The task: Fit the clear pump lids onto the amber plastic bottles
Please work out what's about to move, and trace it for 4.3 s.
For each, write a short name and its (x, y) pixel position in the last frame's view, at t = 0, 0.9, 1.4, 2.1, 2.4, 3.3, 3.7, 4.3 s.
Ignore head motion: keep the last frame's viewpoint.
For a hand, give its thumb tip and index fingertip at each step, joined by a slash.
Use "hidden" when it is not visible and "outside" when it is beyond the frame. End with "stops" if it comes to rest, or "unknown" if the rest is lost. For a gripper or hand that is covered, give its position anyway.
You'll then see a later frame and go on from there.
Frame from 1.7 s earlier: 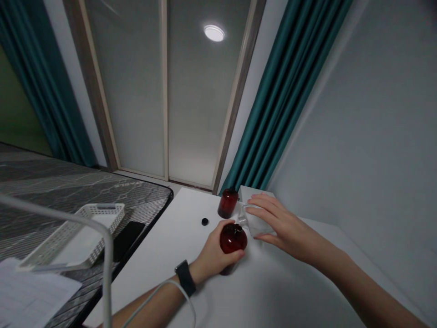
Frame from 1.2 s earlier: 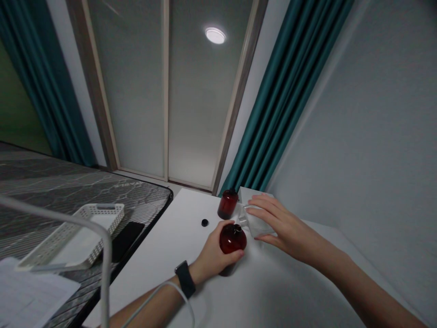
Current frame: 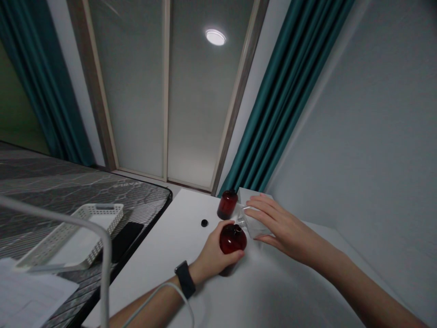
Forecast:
clear square bottle: (257, 223) (256, 222) (256, 222) (256, 223) (255, 222) (260, 225) (258, 226) (259, 236)
right hand: (254, 234)/(243, 215) (256, 233)/(241, 216) (256, 233)/(241, 216) (255, 232)/(240, 216) (254, 233)/(239, 216) (256, 239)/(245, 212) (260, 242)/(263, 217) (260, 241)/(264, 226)

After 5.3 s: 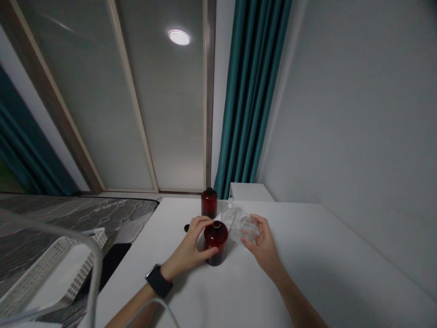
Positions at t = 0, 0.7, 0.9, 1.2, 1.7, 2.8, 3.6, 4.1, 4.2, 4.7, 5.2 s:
clear square bottle: (242, 227) (222, 201) (218, 199) (216, 202) (218, 202) stops
left hand: (215, 247)/(216, 224) (212, 198)/(217, 184) (214, 201)/(216, 183) (211, 207)/(216, 188) (210, 214)/(217, 186) (208, 217)/(219, 193) stops
right hand: (242, 237)/(251, 219) (222, 213)/(227, 189) (219, 214)/(222, 190) (224, 209)/(221, 191) (225, 215)/(222, 195) (229, 218)/(222, 202) (231, 217)/(223, 202) stops

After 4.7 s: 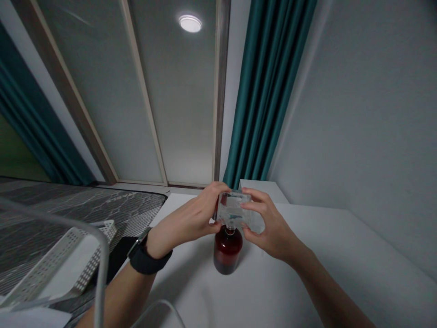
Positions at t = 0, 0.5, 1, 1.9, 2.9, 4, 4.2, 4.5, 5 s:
right hand: (248, 223)/(239, 207) (248, 223)/(239, 207) (249, 222)/(240, 208) (249, 220)/(241, 210) (250, 220)/(243, 215) (252, 220)/(243, 219) (252, 221)/(243, 220) stops

